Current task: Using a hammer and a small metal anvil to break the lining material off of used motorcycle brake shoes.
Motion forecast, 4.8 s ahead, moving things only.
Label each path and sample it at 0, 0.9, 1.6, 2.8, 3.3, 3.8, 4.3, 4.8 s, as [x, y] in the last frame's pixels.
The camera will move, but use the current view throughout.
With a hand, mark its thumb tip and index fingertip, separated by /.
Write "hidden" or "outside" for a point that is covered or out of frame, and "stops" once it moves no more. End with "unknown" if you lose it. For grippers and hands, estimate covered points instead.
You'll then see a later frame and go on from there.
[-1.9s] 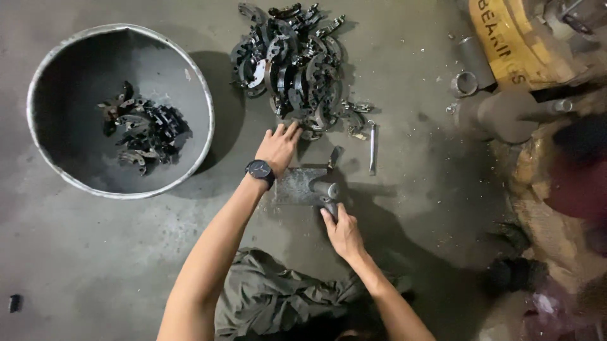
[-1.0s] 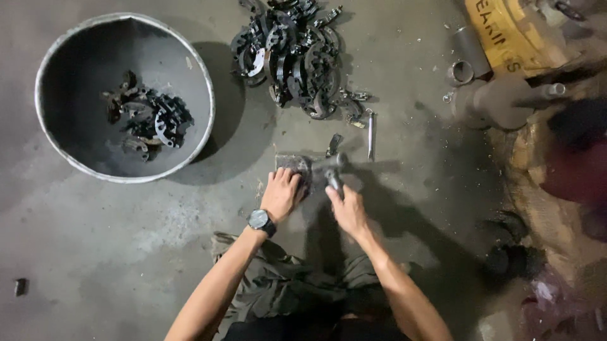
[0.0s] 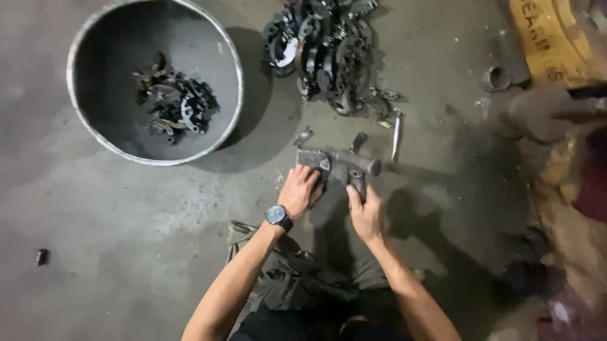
metal hammer: [357, 175] [351, 182] [350, 182] [350, 182] [350, 181] [352, 177] [351, 180] [357, 195]
curved dark brake shoe: [322, 168] [199, 64] [199, 64] hidden hidden hidden hidden hidden
curved dark brake shoe: hidden [307, 88] [315, 116] hidden hidden hidden hidden hidden
curved dark brake shoe: hidden hidden hidden [318, 83] [326, 134] [314, 167] [325, 167] [323, 168]
left hand: [320, 187]/[319, 172] [307, 109]/[301, 95] [301, 123]/[299, 136] [319, 109]/[321, 98] [314, 137]/[325, 131] [301, 168]/[305, 165] [334, 186]/[321, 176] [325, 185]/[316, 182]
right hand: [351, 187]/[356, 194] [344, 193]/[352, 195] [342, 192]/[350, 191] [344, 195]/[352, 192] [343, 192]/[351, 194] [345, 192]/[355, 195] [346, 193]/[353, 197] [359, 199]/[355, 206]

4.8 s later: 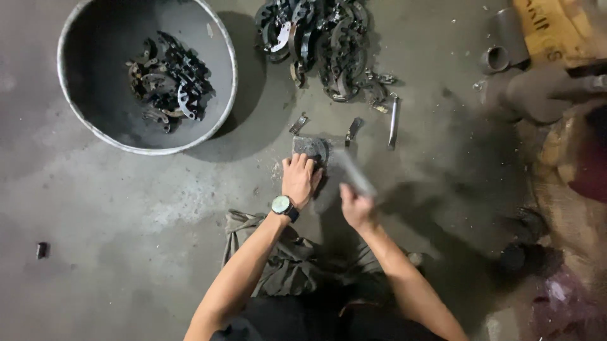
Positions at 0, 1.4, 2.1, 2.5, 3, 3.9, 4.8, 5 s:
metal hammer: [353, 178] [345, 150] [348, 170] [345, 160] [343, 163] [351, 158] [357, 176] [368, 152]
curved dark brake shoe: [319, 153] [316, 156] [315, 152] [215, 138] hidden hidden hidden hidden
curved dark brake shoe: hidden hidden hidden hidden hidden [320, 139] [323, 156] [323, 155]
left hand: [321, 171]/[312, 167] [317, 174]/[313, 167] [306, 169]/[308, 166] [226, 143]/[227, 136] [279, 100]/[289, 79] [322, 149]/[313, 138] [323, 171]/[316, 165] [319, 171]/[315, 163]
right hand: [354, 182]/[352, 190] [339, 161]/[347, 158] [344, 183]/[348, 194] [340, 176]/[345, 188] [339, 178]/[346, 183] [342, 172]/[347, 186] [359, 182]/[356, 186] [357, 172]/[362, 171]

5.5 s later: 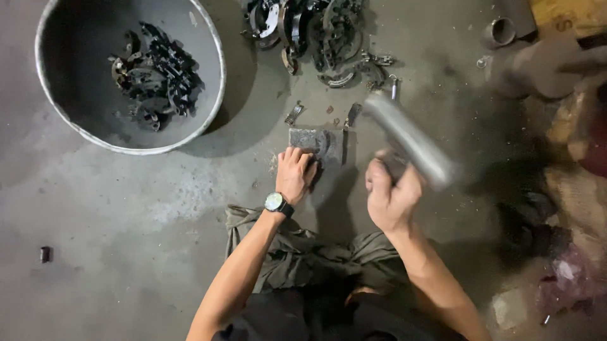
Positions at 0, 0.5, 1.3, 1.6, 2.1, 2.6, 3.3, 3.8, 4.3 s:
metal hammer: [403, 150] [399, 134] [350, 154] [363, 140] [357, 132] [390, 143] [448, 154] [442, 149] [442, 149]
small rectangular metal anvil: [317, 146] [317, 146] [317, 146] [317, 146] [317, 146] [317, 146] [321, 154] [316, 153] [300, 145]
curved dark brake shoe: [320, 147] [319, 149] [319, 151] [319, 152] [320, 156] [316, 151] [322, 152] [319, 142] [331, 138]
left hand: [316, 165]/[311, 157] [317, 168]/[312, 159] [307, 153]/[301, 151] [308, 160]/[305, 149] [309, 162]/[307, 153] [306, 159]/[301, 151] [311, 182]/[300, 130] [303, 176]/[306, 127] [282, 171]/[277, 127]
right hand: [365, 163]/[367, 159] [369, 151]/[369, 150] [348, 172]/[356, 178] [356, 168]/[362, 168] [348, 161]/[357, 163] [367, 164]/[371, 165] [432, 170]/[447, 169] [320, 162]/[320, 146] [330, 150]/[334, 141]

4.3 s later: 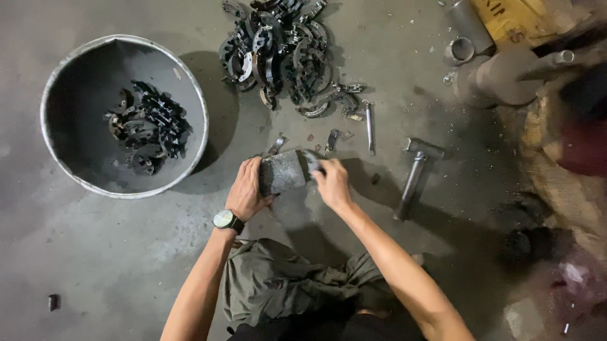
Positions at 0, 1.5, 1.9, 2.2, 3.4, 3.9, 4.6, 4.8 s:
metal hammer: [418, 163] [418, 163] [418, 163] [420, 162] [386, 168] [379, 162] stops
small rectangular metal anvil: [283, 172] [274, 162] stops
steel chisel: [370, 128] [357, 138] [324, 121] [323, 138] [339, 148] [343, 144] [340, 148] [342, 153]
left hand: [270, 198]/[259, 158] [308, 152]/[304, 138] [322, 137]/[325, 123] [322, 147]/[320, 140] [326, 158]/[330, 150] [332, 153]/[334, 147] [329, 155]/[333, 150] [323, 159]/[336, 153]
right hand: [314, 173]/[318, 164] [355, 147]/[353, 153] [381, 159]/[390, 151] [409, 177]/[428, 171] [375, 177]/[377, 178] [372, 171]/[374, 157] [373, 173]/[372, 166] [373, 176]/[373, 167]

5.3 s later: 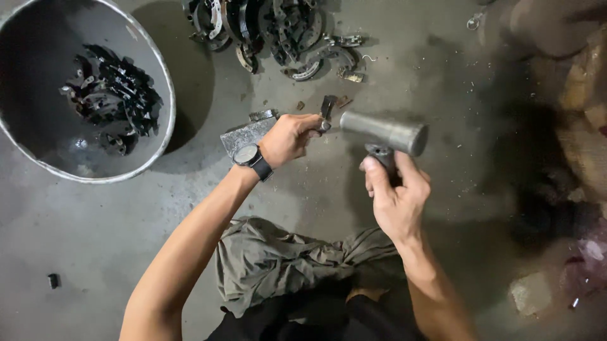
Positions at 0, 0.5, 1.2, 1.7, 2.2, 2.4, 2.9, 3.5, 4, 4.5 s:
metal hammer: [381, 148] [370, 151] [359, 157] [388, 130] [390, 138] [390, 138] [390, 138] [392, 132] [392, 133] [366, 146]
steel chisel: [322, 126] [320, 126] [311, 133] [238, 114] [233, 134] [242, 131] [250, 123] [305, 118] [312, 122] [316, 126]
curved dark brake shoe: [296, 145] [296, 145] [296, 145] [296, 145] [300, 129] [290, 144] [286, 130] [293, 144] stops
left hand: [310, 137]/[318, 129] [313, 134]/[315, 128] [296, 145]/[309, 135] [243, 115]/[243, 110] [238, 133]/[238, 131] [247, 132]/[247, 129] [255, 129]/[255, 129] [300, 126]/[301, 121] [306, 130]/[306, 126] [307, 133]/[312, 129]
right hand: [370, 160]/[371, 154] [361, 166]/[360, 160] [355, 169]/[360, 154] [379, 143]/[390, 124] [302, 132]/[312, 125] [307, 164]/[306, 152] [291, 139]/[297, 130] [392, 133]/[403, 125] [385, 147]/[402, 138] [364, 158]/[365, 139]

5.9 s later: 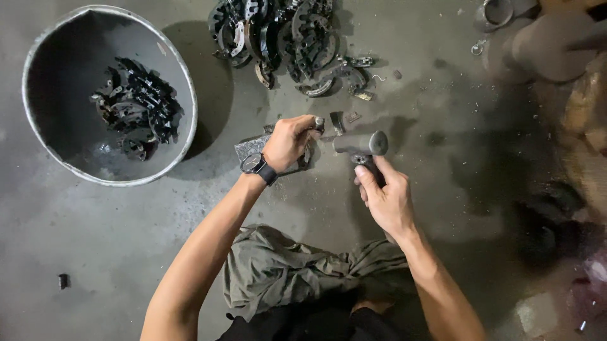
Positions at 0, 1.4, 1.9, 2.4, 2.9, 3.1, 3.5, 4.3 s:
metal hammer: [361, 157] [360, 141] [333, 157] [348, 154] [349, 151] [357, 146] [357, 124] [340, 123]
right hand: [359, 170]/[357, 160] [357, 155]/[355, 143] [333, 164]/[336, 160] [348, 163]/[347, 153] [351, 159]/[348, 156] [356, 158]/[353, 145] [355, 137]/[353, 131] [343, 135]/[350, 123]

